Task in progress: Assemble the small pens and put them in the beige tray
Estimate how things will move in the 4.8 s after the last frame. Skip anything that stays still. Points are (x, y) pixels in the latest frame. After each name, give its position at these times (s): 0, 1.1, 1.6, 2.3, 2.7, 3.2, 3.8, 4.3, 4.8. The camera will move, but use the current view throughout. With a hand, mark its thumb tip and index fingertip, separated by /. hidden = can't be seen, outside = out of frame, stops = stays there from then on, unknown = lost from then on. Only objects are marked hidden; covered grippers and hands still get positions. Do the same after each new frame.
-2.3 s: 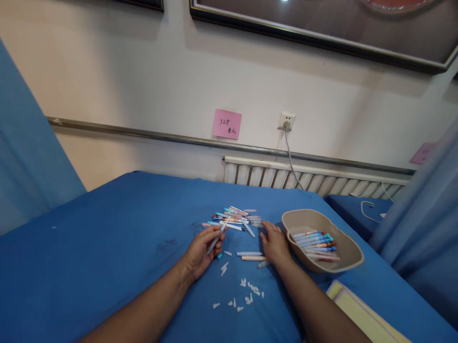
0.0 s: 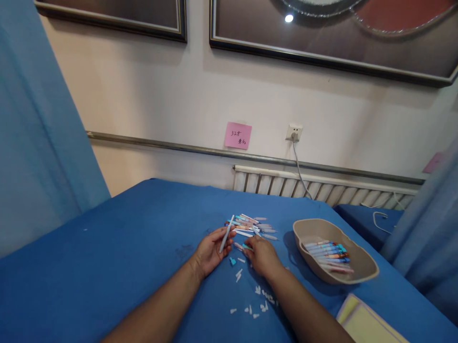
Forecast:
pale blue pen barrel: (227, 233) (243, 240) (243, 245) (240, 248) (239, 246) (240, 241) (235, 242) (234, 232) (242, 238)
turquoise patterned pen top: (247, 247) (256, 228) (256, 238) hidden hidden (254, 240) (250, 243) (254, 234) (257, 230)
left hand: (229, 231)/(233, 226) (246, 242)/(247, 242) (247, 248)/(248, 244) (244, 252)/(250, 248) (244, 251)/(248, 244) (240, 235)/(238, 246) (243, 243)/(239, 242) (238, 234)/(235, 234) (243, 244)/(239, 242)
right hand: (246, 250)/(245, 246) (254, 225)/(255, 230) (249, 242)/(251, 241) (248, 243)/(249, 245) (246, 242)/(246, 248) (248, 242)/(248, 244) (248, 242)/(251, 248) (251, 237)/(252, 235) (252, 230)/(255, 231)

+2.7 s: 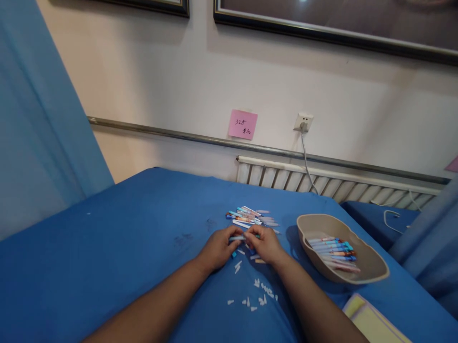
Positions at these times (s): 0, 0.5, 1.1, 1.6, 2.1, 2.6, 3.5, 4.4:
pale blue pen barrel: (238, 238) (239, 233) (233, 235) (233, 224) (241, 231) (238, 224) (248, 240) (252, 242)
turquoise patterned pen top: hidden (253, 233) (249, 236) (254, 227) (257, 223) (246, 216) (260, 236) (265, 242)
left hand: (242, 244)/(247, 237) (239, 228)/(236, 238) (242, 236)/(237, 235) (237, 226)/(234, 226) (241, 237)/(238, 234) (240, 229)/(241, 231) (251, 243)/(254, 243) (252, 247)/(258, 241)
right hand: (245, 234)/(245, 241) (247, 235)/(247, 237) (247, 235)/(250, 241) (251, 230)/(252, 227) (252, 223)/(255, 225) (246, 238)/(251, 239) (275, 237)/(273, 238) (278, 243)/(271, 244)

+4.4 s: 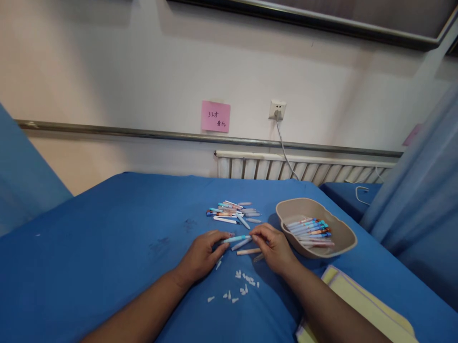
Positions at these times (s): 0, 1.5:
pale blue pen barrel: (230, 240) (237, 251)
left hand: (230, 244)/(237, 237) (240, 253)/(240, 262)

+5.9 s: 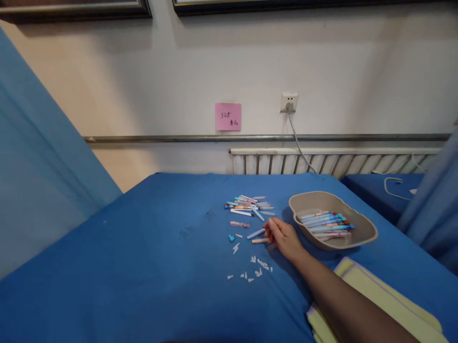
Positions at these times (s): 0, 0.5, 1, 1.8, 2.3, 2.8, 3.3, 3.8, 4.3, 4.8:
pile of pen parts: (246, 206) (246, 206) (246, 206) (245, 204) (244, 217) (244, 226) (242, 222) stops
pink patterned pen top: (240, 225) (240, 225) (240, 225) (240, 225) (239, 225) (240, 233) (236, 234) (236, 234) (236, 234) hidden
right hand: (270, 220)/(264, 230) (275, 215)/(270, 222) (268, 221)/(269, 226) (250, 199)/(251, 194) (247, 207)/(247, 206) (246, 216)/(248, 214) (276, 210)/(273, 206) (260, 198)/(257, 195) (276, 220)/(269, 213) (260, 230)/(256, 230)

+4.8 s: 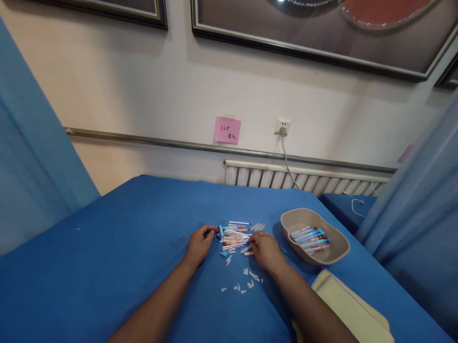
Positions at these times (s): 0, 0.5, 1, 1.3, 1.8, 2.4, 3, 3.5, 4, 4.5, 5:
white pen refill: hidden hidden hidden hidden hidden hidden hidden (239, 240) (259, 243) (260, 240) (255, 247)
left hand: (215, 232)/(218, 231) (226, 242)/(228, 241) (229, 248)/(232, 248) (229, 250)/(232, 250) (231, 248)/(235, 245) (234, 248)/(233, 251) (230, 240)/(227, 239) (230, 242)/(226, 241) (239, 250)/(236, 250) (239, 249)/(237, 250) (240, 251)/(239, 254)
right hand: (253, 244)/(249, 243) (252, 244)/(251, 245) (254, 248)/(253, 250) (255, 252)/(255, 254) (252, 246)/(250, 249) (248, 249)/(245, 251) (249, 247)/(244, 246) (254, 251)/(249, 245) (250, 242)/(248, 246) (253, 240)/(249, 243) (245, 247)/(241, 250)

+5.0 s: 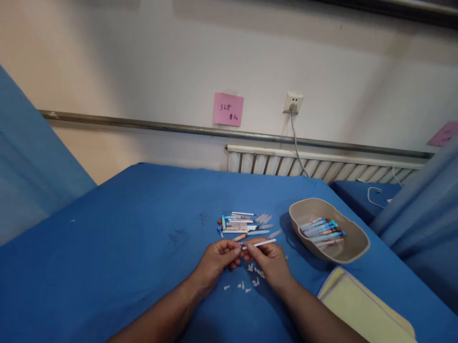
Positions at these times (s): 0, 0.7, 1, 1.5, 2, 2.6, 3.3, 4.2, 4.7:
white pen refill: (260, 244) (254, 257) (254, 254) (294, 223) (285, 226) (279, 232) (277, 234) (259, 247) (253, 255)
translucent pen barrel: hidden hidden hidden hidden hidden (240, 245) (245, 250) (250, 256) (246, 266)
left hand: (242, 249)/(241, 251) (240, 252)/(237, 250) (243, 255)/(243, 243) (272, 265)/(275, 262) (274, 259)/(277, 259) (242, 249)/(243, 247) (244, 254)/(246, 251) (253, 258)/(254, 257) (253, 261)/(256, 260)
right hand: (249, 245)/(244, 248) (245, 256)/(236, 251) (247, 253)/(238, 251) (280, 221)/(276, 220) (274, 230)/(274, 227) (268, 235)/(269, 233) (264, 238)/(265, 237) (269, 233)/(263, 236) (256, 242)/(250, 247)

